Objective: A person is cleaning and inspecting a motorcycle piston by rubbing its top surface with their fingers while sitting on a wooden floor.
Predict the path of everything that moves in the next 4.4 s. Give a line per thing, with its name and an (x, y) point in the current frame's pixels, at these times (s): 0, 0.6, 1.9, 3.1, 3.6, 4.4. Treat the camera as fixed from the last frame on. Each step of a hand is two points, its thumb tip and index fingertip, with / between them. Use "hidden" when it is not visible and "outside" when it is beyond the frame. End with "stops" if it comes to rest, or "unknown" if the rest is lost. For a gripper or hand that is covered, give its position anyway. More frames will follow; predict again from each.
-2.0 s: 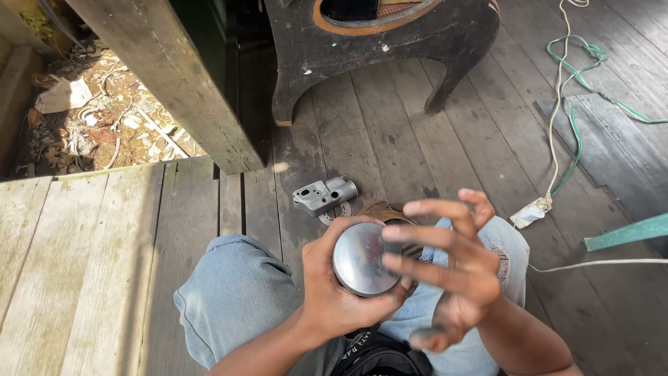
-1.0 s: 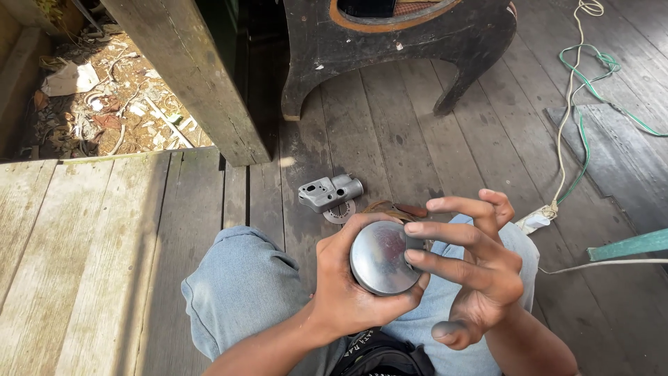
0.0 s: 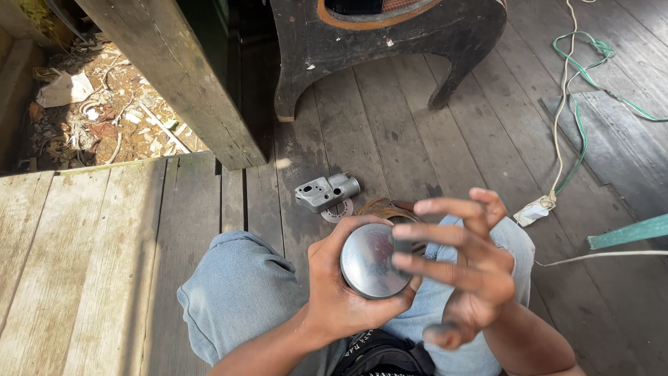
left hand: (412, 281)/(387, 223) (413, 281)/(388, 224) (411, 294)/(389, 228) (415, 291)/(389, 230) (407, 293)/(390, 231) (405, 293)/(389, 231)
right hand: (428, 336)/(393, 264) (425, 328)/(391, 254) (432, 349)/(387, 280) (422, 373)/(374, 296) (421, 367)/(374, 286) (415, 356)/(370, 274)

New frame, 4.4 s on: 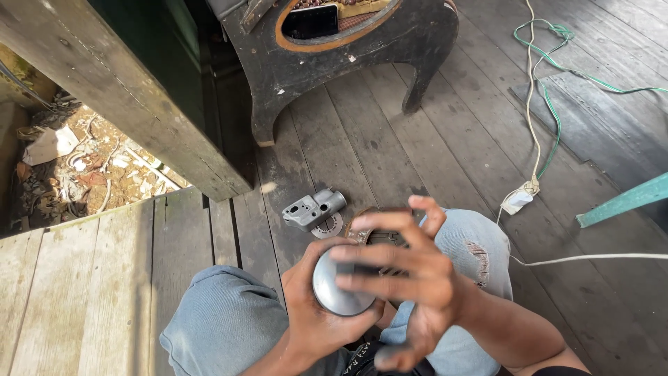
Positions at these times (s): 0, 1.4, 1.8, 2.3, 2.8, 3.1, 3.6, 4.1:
left hand: (376, 301)/(351, 243) (380, 291)/(350, 236) (375, 283)/(342, 235) (373, 297)/(348, 244) (374, 299)/(349, 247) (379, 301)/(353, 246) (376, 291)/(351, 241) (380, 301)/(346, 241)
right hand: (381, 363)/(335, 289) (393, 336)/(357, 275) (369, 324)/(343, 261) (362, 328)/(337, 282) (360, 342)/(337, 292) (366, 345)/(340, 307) (363, 344)/(340, 307) (357, 340)/(346, 300)

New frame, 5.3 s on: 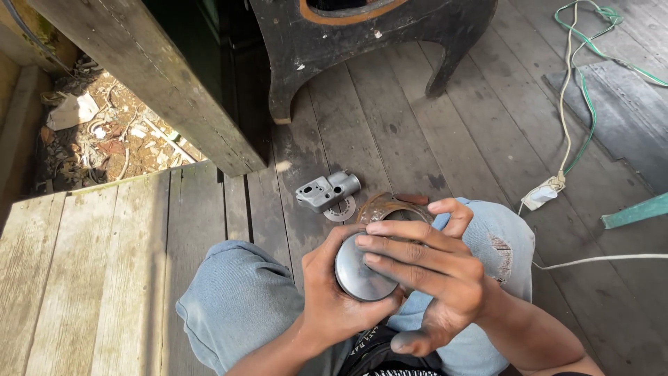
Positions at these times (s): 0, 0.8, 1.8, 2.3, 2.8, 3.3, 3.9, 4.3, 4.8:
right hand: (397, 343)/(364, 264) (401, 345)/(366, 271) (396, 325)/(373, 274) (394, 330)/(371, 273) (394, 327)/(373, 271) (394, 327)/(374, 269) (392, 336)/(371, 273) (394, 332)/(374, 274) (395, 331)/(375, 272)

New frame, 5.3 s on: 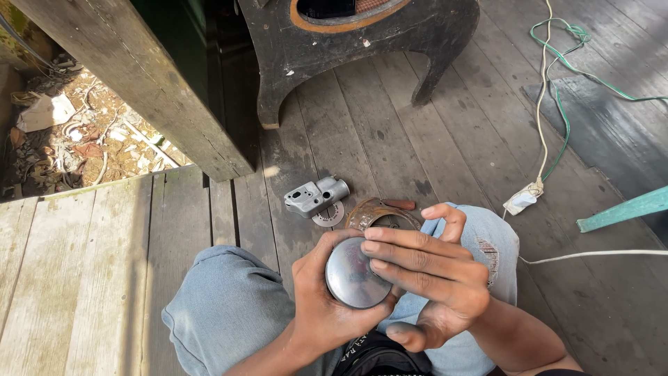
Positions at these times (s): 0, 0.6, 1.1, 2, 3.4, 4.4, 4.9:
right hand: (387, 328)/(370, 272) (388, 344)/(364, 281) (388, 347)/(366, 289) (390, 335)/(367, 276) (383, 329)/(365, 276) (383, 322)/(366, 275) (383, 315)/(366, 273)

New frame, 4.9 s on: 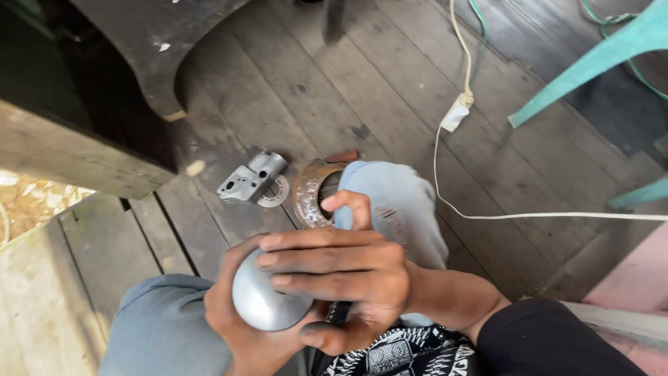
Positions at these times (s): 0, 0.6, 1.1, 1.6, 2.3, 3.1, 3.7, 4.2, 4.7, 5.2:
silver motorcycle piston: (273, 289) (274, 284) (277, 274) (274, 276) (278, 276) (280, 275) (281, 279) (276, 282) (262, 283) (254, 297)
left hand: (326, 297)/(269, 242) (315, 298)/(271, 245) (314, 291)/(272, 241) (315, 286)/(270, 241) (316, 286)/(271, 240) (315, 288)/(273, 242) (322, 289)/(275, 239) (323, 289)/(273, 241) (308, 301)/(265, 242) (312, 313)/(253, 249)
right hand: (302, 330)/(273, 289) (286, 353)/(254, 308) (284, 340)/(256, 296) (300, 324)/(272, 287) (307, 326)/(280, 286) (311, 342)/(279, 294) (308, 319)/(280, 282) (306, 317)/(276, 283) (290, 319)/(276, 305) (284, 331)/(250, 293)

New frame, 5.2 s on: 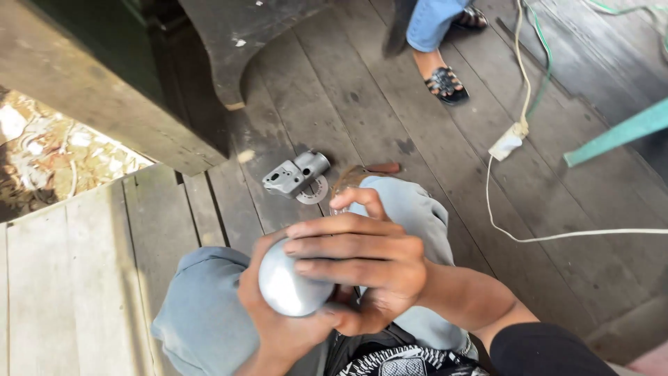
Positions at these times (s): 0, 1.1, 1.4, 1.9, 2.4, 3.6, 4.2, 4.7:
silver motorcycle piston: (296, 277) (300, 272) (302, 263) (302, 267) (301, 270) (309, 253) (303, 246) (307, 251)
left hand: (347, 302)/(300, 233) (350, 298)/(308, 233) (343, 278)/(304, 229) (340, 285)/(305, 231) (336, 285)/(305, 236) (343, 283)/(315, 217) (337, 271)/(311, 213) (340, 277)/(318, 221)
right hand: (325, 311)/(298, 271) (321, 310)/(299, 271) (328, 308)/(306, 267) (324, 342)/(299, 296) (326, 351)/(303, 306) (339, 329)/(319, 272) (334, 321)/(309, 275) (342, 321)/(315, 276)

